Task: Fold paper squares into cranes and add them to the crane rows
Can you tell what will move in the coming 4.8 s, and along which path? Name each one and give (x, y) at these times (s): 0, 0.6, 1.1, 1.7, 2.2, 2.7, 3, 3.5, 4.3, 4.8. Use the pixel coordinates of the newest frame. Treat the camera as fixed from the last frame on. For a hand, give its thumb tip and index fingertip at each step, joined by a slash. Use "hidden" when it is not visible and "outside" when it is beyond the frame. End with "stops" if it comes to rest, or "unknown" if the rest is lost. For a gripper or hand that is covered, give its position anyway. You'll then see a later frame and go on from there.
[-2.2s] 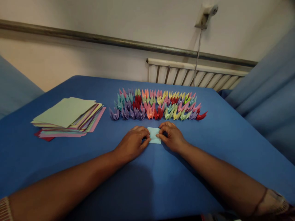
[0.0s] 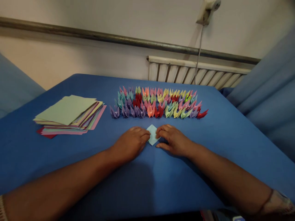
light blue folded origami paper: (153, 135) (153, 132) (152, 131) (154, 132) (153, 131) (154, 129) (157, 128) (153, 137) (149, 146) (154, 142)
left hand: (149, 142)/(152, 141) (150, 138)/(151, 141) (148, 139)/(152, 139) (152, 142)/(155, 142) (149, 137)/(149, 137) (148, 135)/(149, 132) (153, 142)/(155, 139) (154, 138)/(152, 140) (155, 139)/(152, 141) (152, 134)/(150, 140)
right hand: (157, 146)/(155, 140) (154, 139)/(156, 139) (157, 140)/(152, 138) (164, 136)/(157, 134) (161, 136)/(155, 133) (159, 129)/(156, 134) (155, 136)/(152, 134) (154, 139)/(159, 141) (151, 146)/(156, 147) (156, 134)/(160, 138)

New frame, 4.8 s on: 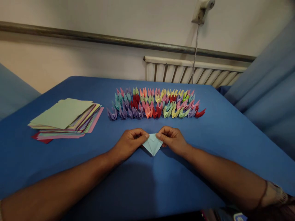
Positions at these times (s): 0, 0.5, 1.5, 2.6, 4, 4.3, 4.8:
light blue folded origami paper: (153, 144) (152, 143) (151, 138) (151, 135) (150, 130) (151, 131) (152, 133)
left hand: (151, 136)/(148, 141) (153, 138)/(149, 141) (151, 135)/(146, 141) (151, 134)/(150, 141) (146, 131)/(146, 127) (147, 134)/(147, 129) (148, 135)/(148, 130)
right hand: (155, 135)/(159, 139) (155, 134)/(158, 141) (156, 133)/(154, 135) (158, 130)/(157, 138) (158, 133)/(157, 136) stops

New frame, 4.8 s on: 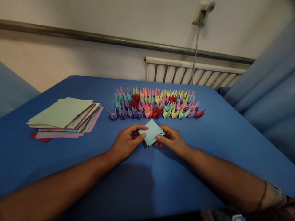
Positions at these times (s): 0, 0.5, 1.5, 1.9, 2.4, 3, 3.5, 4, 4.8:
light blue folded origami paper: (152, 133) (155, 137) (151, 140) (153, 139) (149, 138) (154, 137) (151, 137) (151, 132) (149, 144)
left hand: (147, 135)/(147, 130) (154, 145)/(150, 137) (147, 135)/(147, 132) (149, 136)/(149, 136) (147, 134)/(144, 131) (150, 140)/(151, 135) (149, 136)/(146, 134) (152, 138)/(149, 134) (153, 140)/(152, 137)
right hand: (155, 138)/(155, 135) (152, 137)/(157, 135) (156, 137)/(149, 131) (155, 139)/(154, 136) (157, 136)/(154, 136) (157, 135)/(156, 131) (154, 139)/(155, 133) (156, 135)/(159, 126) (156, 136)/(155, 137)

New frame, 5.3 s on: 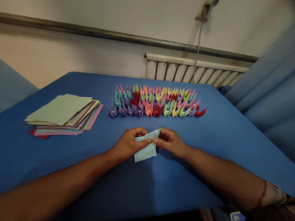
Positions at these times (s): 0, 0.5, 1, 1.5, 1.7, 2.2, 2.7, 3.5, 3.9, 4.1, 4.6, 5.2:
light blue folded origami paper: (147, 147) (148, 149) (147, 150) (144, 158) (144, 159) (143, 163) (141, 168) (141, 170) (141, 169) (141, 171) stops
left hand: (154, 140)/(149, 140) (155, 144)/(152, 144) (154, 144)/(153, 143) (155, 141)/(152, 146) (156, 143)/(153, 144) (155, 143)/(153, 145) (153, 145)/(152, 150) (152, 145)/(151, 150) (153, 145)/(152, 147) stops
right hand: (153, 140)/(155, 140) (164, 125)/(158, 135) (158, 131)/(160, 138) (155, 138)/(156, 140) (154, 139)/(156, 143) (154, 142)/(157, 144) (154, 145)/(155, 148) (154, 149)/(156, 153) stops

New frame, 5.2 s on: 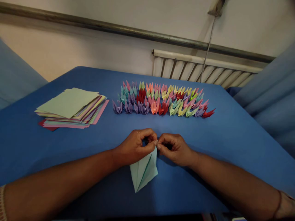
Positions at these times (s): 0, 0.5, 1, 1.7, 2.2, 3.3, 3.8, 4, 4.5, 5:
light blue folded origami paper: (145, 169) (150, 151) (156, 134) (154, 137) (154, 137) (154, 135) (154, 136) (153, 136) (153, 136) (154, 139)
left hand: (157, 143)/(156, 145) (158, 135)/(156, 127) (152, 123)/(155, 125) (158, 134)/(156, 126) (159, 140)/(155, 129) (159, 136)/(154, 125) (159, 137)/(154, 125) (158, 137)/(154, 126) (158, 137)/(154, 126) (161, 139)/(156, 127)
right hand: (157, 147)/(160, 151) (162, 132)/(164, 137) (173, 123)/(173, 127) (169, 125)/(170, 129) (171, 126)/(169, 128) (177, 123)/(169, 128) (171, 122)/(170, 132) (171, 120)/(170, 130) (170, 122)/(169, 131) (158, 136)/(161, 139)

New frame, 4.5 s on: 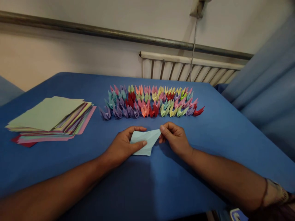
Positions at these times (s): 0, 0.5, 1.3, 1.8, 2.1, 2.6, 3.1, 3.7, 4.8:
light blue folded origami paper: (144, 142) (146, 145) (148, 144) (148, 144) (148, 139) (153, 132) (152, 130) (150, 132) (149, 140)
left hand: (150, 142)/(146, 131) (152, 144)/(148, 132) (151, 141)/(146, 140) (150, 140)/(144, 142) (146, 134)/(145, 137) (141, 128)/(143, 134) (139, 125)/(143, 132) (140, 128)/(138, 120) (146, 154)/(147, 150)
right hand: (160, 126)/(161, 135) (149, 142)/(153, 144) (149, 146)/(153, 143) (149, 145)/(152, 143) (150, 140)/(154, 142) (158, 129)/(159, 133) (160, 127)/(159, 131) (157, 129)/(156, 133) (154, 149)/(151, 145)

